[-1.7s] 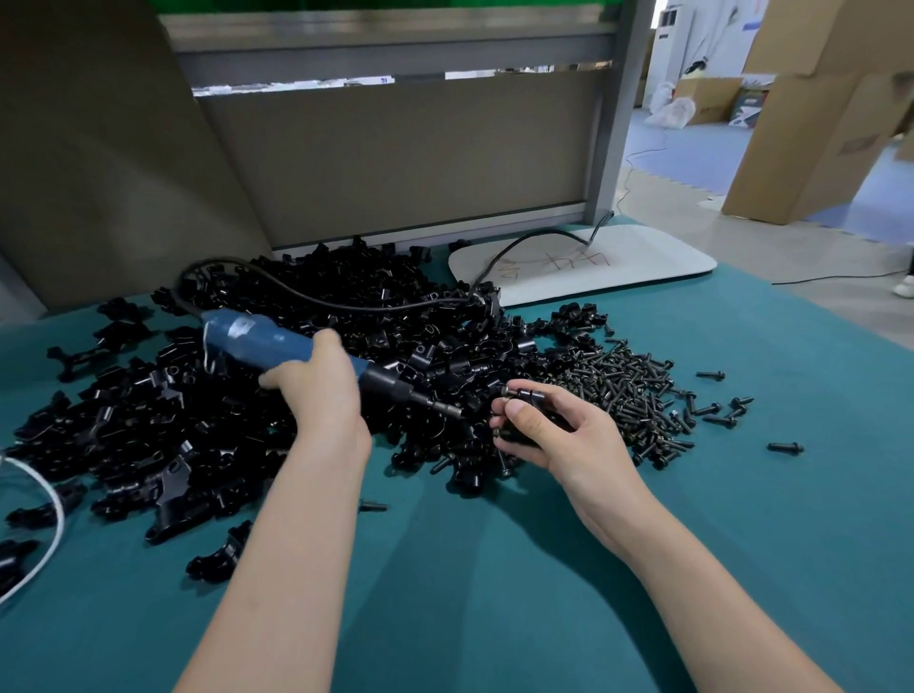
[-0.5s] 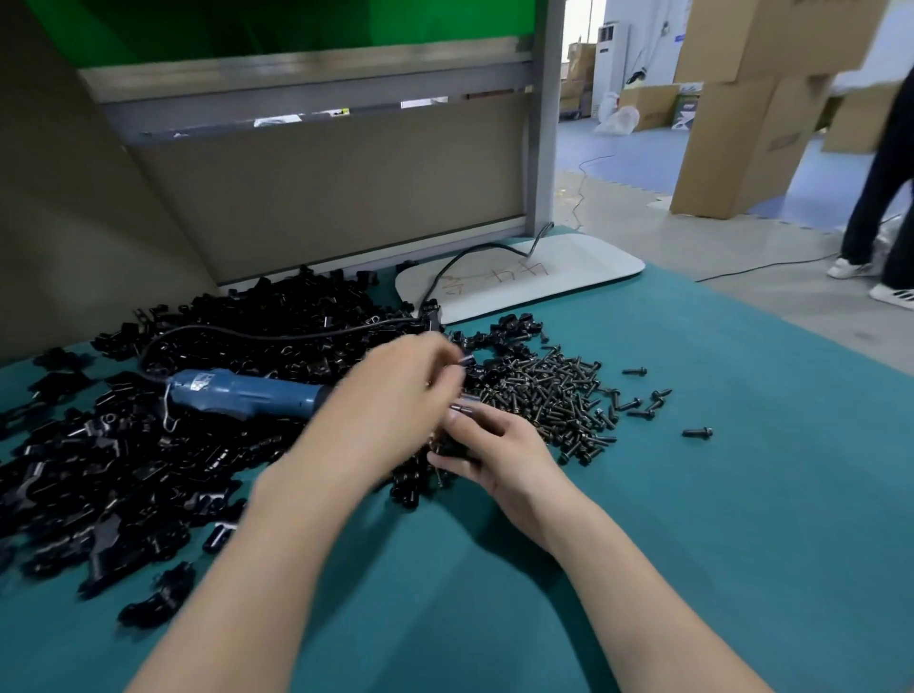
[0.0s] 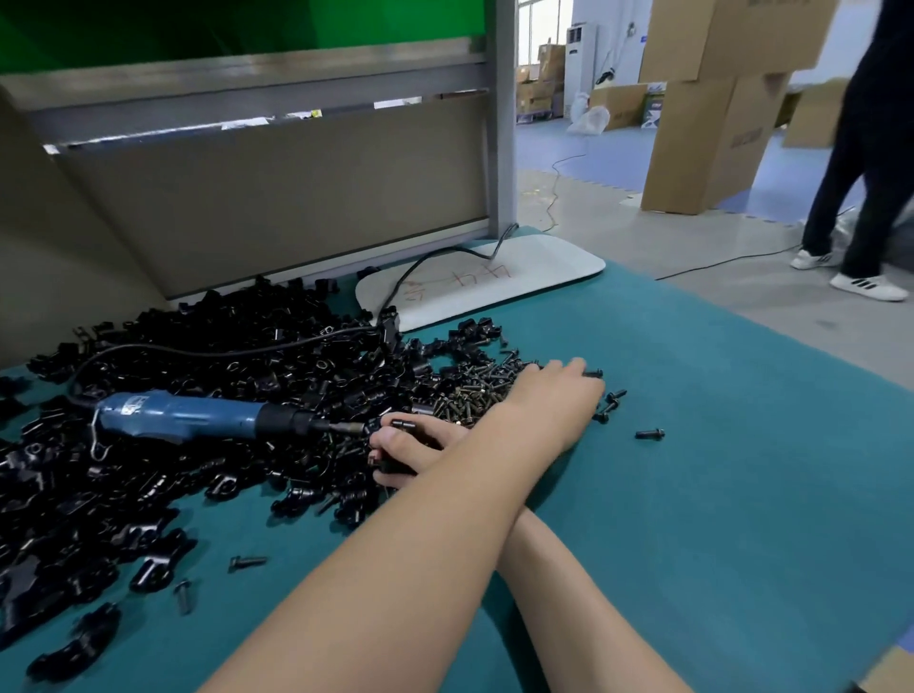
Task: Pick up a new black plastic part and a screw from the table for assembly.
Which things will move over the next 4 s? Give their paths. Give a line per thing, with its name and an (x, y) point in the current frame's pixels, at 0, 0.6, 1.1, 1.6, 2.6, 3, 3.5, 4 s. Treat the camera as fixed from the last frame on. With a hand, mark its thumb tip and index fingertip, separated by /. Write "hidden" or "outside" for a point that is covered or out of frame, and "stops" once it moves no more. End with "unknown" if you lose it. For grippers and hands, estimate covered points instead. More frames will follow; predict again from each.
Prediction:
black plastic clamp assembly: (405, 443) (408, 438) (376, 460) (371, 468) (370, 475) (369, 474) (369, 473) (375, 481)
dark metal screw: hidden (323, 416) (340, 438) (351, 451) (342, 456) (345, 454) (351, 455) (359, 461)
left hand: (573, 398)/(586, 385) (313, 422)/(315, 398) (331, 447)/(330, 433) (340, 452)/(348, 443) (338, 444)/(345, 455) (328, 441)/(339, 444) (342, 451)/(344, 449) (350, 465)/(354, 460)

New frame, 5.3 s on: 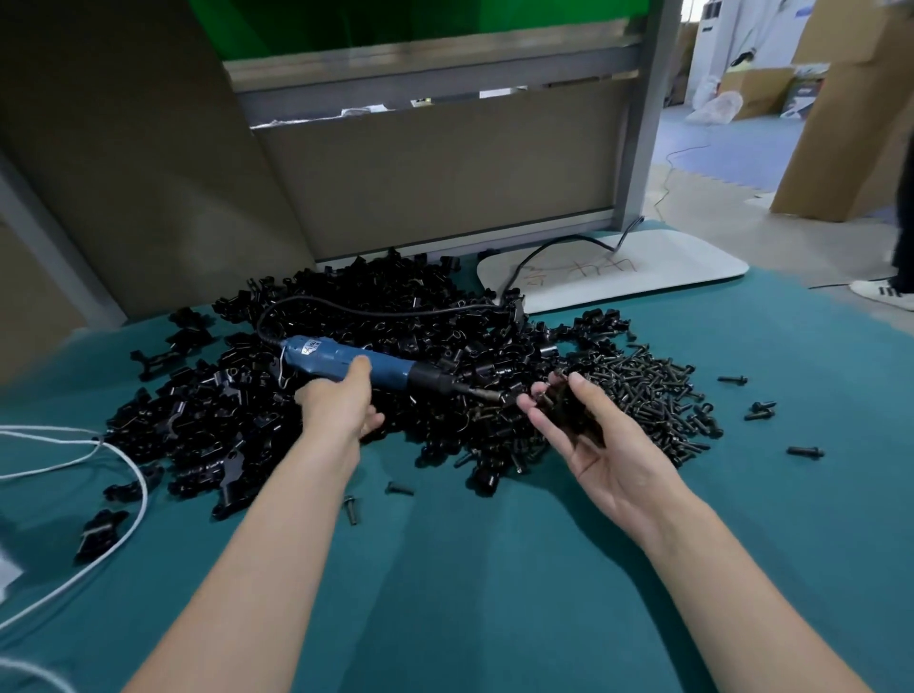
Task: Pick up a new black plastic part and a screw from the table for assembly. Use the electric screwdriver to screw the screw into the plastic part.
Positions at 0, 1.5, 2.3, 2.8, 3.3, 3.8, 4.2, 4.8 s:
blue electric screwdriver: (380, 369) (371, 341) (371, 350) (373, 348) (388, 339) (382, 348) stops
black plastic clamp assembly: (568, 409) (545, 412) (541, 421) (543, 418) (544, 418) (540, 419) stops
left hand: (360, 356)/(340, 383) (377, 300)/(372, 312) (381, 311)/(378, 325) (382, 308)/(378, 323) (312, 314)/(384, 310) (311, 318)/(370, 321) (387, 319)/(384, 334) (390, 320)/(381, 331)
right hand: (570, 377)/(540, 382) (520, 404)/(514, 387) (509, 416)/(507, 400) (514, 411)/(512, 394) (529, 408)/(519, 388) (523, 408)/(515, 386) (519, 408)/(507, 398) (516, 416)/(503, 418)

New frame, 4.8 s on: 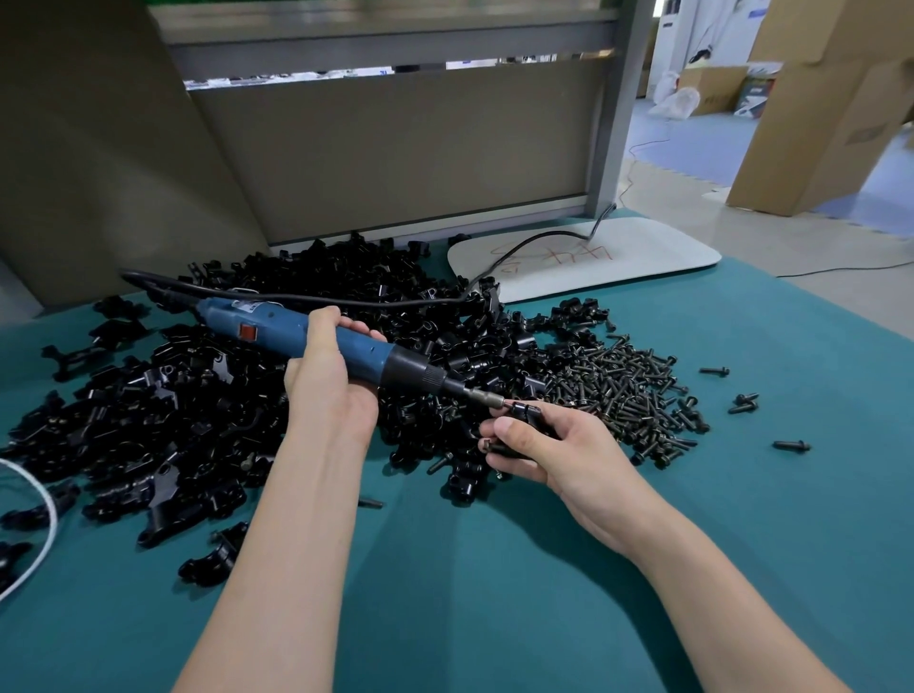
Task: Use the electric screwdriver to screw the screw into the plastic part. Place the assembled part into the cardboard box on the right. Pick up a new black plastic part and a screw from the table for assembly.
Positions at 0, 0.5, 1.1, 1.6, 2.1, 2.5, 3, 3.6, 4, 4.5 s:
blue electric screwdriver: (337, 347) (336, 349) (340, 351) (324, 363) (335, 376) stops
black plastic clamp assembly: (521, 429) (521, 432) (522, 432) (526, 424) (513, 437) (511, 449) stops
left hand: (352, 310)/(341, 322) (353, 312)/(342, 325) (346, 308)/(341, 324) (330, 337)/(314, 345) (477, 442)/(493, 426) (489, 438)/(485, 455) (495, 451)/(501, 439) (489, 456)/(495, 440) (484, 437)/(487, 452) (488, 448)/(494, 447)
right hand: (498, 418)/(482, 420) (493, 422)/(480, 424) (499, 419)/(484, 420) (504, 409)/(500, 392) (496, 415)/(476, 412) (492, 424)/(469, 425) (497, 423)/(472, 423) (513, 410)/(478, 426) (506, 415)/(480, 426) (507, 419)/(476, 434)

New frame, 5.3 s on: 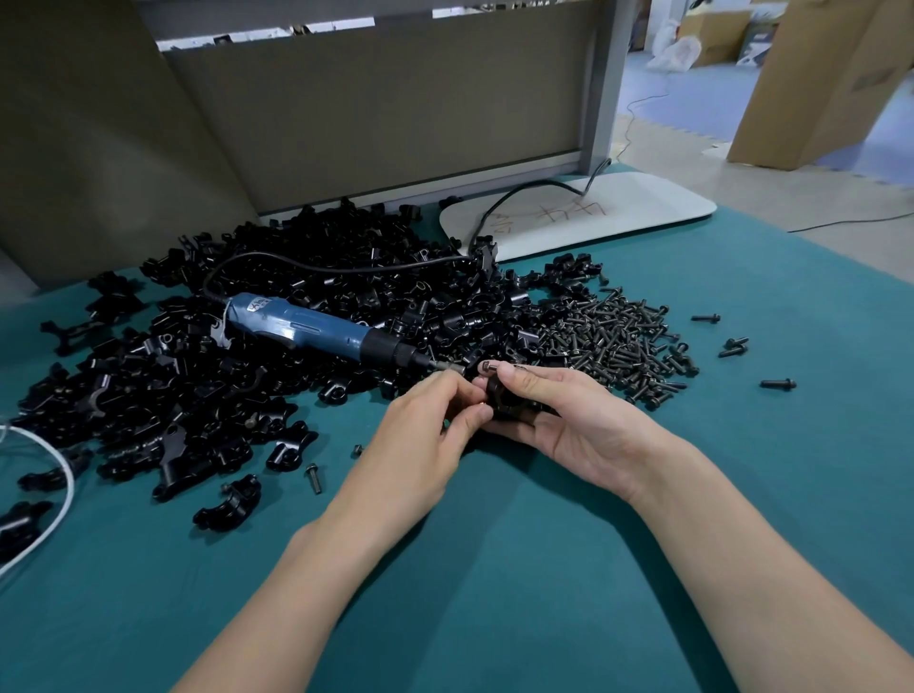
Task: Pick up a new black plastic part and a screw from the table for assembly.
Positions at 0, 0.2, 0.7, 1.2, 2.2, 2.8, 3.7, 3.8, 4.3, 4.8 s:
black plastic clamp assembly: (511, 396) (510, 396) (509, 397) (510, 400) (500, 398) stops
left hand: (487, 406)/(485, 409) (485, 411)/(482, 409) (487, 407)/(489, 406) (485, 406)/(483, 393) (464, 382)/(469, 381) (456, 364)/(466, 397) (465, 392)/(469, 383) (463, 376)/(465, 371) (461, 378)/(468, 398) (466, 390)/(464, 382)
right hand: (499, 368)/(474, 377) (500, 367)/(468, 385) (498, 368)/(467, 383) (496, 371)/(464, 385) (469, 406)/(455, 374) (461, 408)/(455, 371) (472, 392)/(450, 372) (473, 390)/(452, 366) (467, 405)/(450, 373) (471, 393)/(452, 363)

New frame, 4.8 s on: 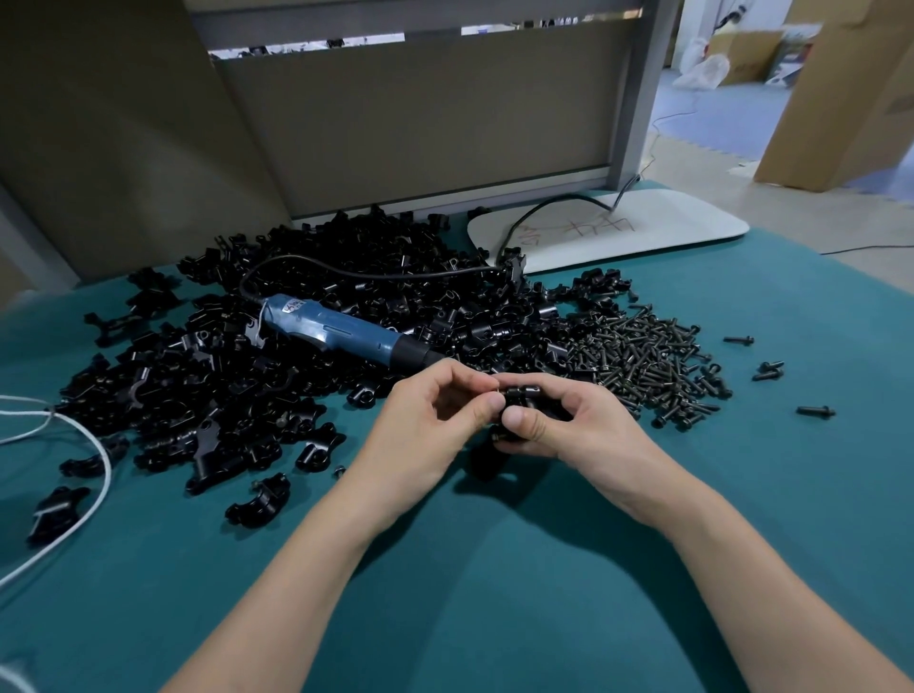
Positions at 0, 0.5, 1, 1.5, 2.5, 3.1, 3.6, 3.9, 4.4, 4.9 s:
black plastic clamp assembly: (527, 410) (521, 398) (521, 400) (503, 408) (546, 441) (546, 441) (546, 441) (546, 441) (546, 441) hidden
black plastic bracket: hidden hidden hidden hidden hidden (515, 263) (644, 316) (644, 378) (602, 397) (555, 409)
black plastic clamp cap: hidden hidden hidden hidden hidden hidden hidden hidden (497, 394) (497, 417)
left hand: (497, 401)/(496, 392) (480, 380)/(476, 380) (485, 383)/(484, 382) (459, 365)/(476, 380) (369, 367)/(390, 364) (403, 370)/(407, 414) (493, 369)/(495, 357) (556, 365)/(533, 329) (461, 367)/(500, 369) (477, 432)/(480, 397)
right hand: (505, 405)/(486, 373) (515, 389)/(493, 361) (506, 399)/(491, 364) (489, 396)/(482, 377) (545, 336)/(541, 308) (509, 268)/(512, 260) (677, 304)/(627, 317) (676, 354)/(618, 362) (623, 369)/(579, 379) (562, 392)/(528, 380)

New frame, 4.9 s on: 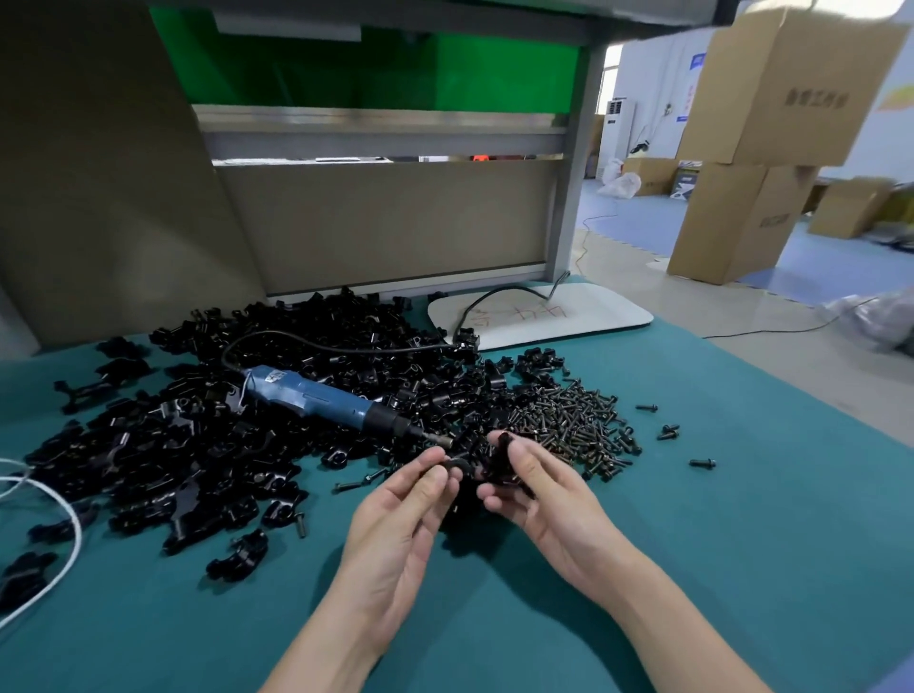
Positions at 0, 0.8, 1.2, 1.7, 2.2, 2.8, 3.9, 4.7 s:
black plastic bracket: (503, 462) (486, 473) (489, 475) (517, 487) (658, 464) (631, 477) (583, 512) (586, 511)
black plastic clamp cap: (457, 469) (465, 472) (468, 476) (494, 490) (645, 466) (607, 478) (555, 512) (557, 511)
dark metal screw: hidden hidden hidden hidden hidden (569, 434) (539, 496) (536, 491)
left hand: (441, 480)/(442, 453) (475, 497)/(462, 458) (488, 494)/(470, 462) (522, 515)/(500, 476) (563, 441)/(590, 427) (566, 431)/(570, 430) (535, 475)/(533, 517) (527, 475)/(537, 502)
right hand: (507, 447)/(481, 439) (487, 457)/(467, 442) (489, 464)/(471, 445) (507, 475)/(494, 455) (679, 449)/(650, 449) (628, 457)/(613, 445) (556, 514)/(547, 486) (558, 513)/(551, 486)

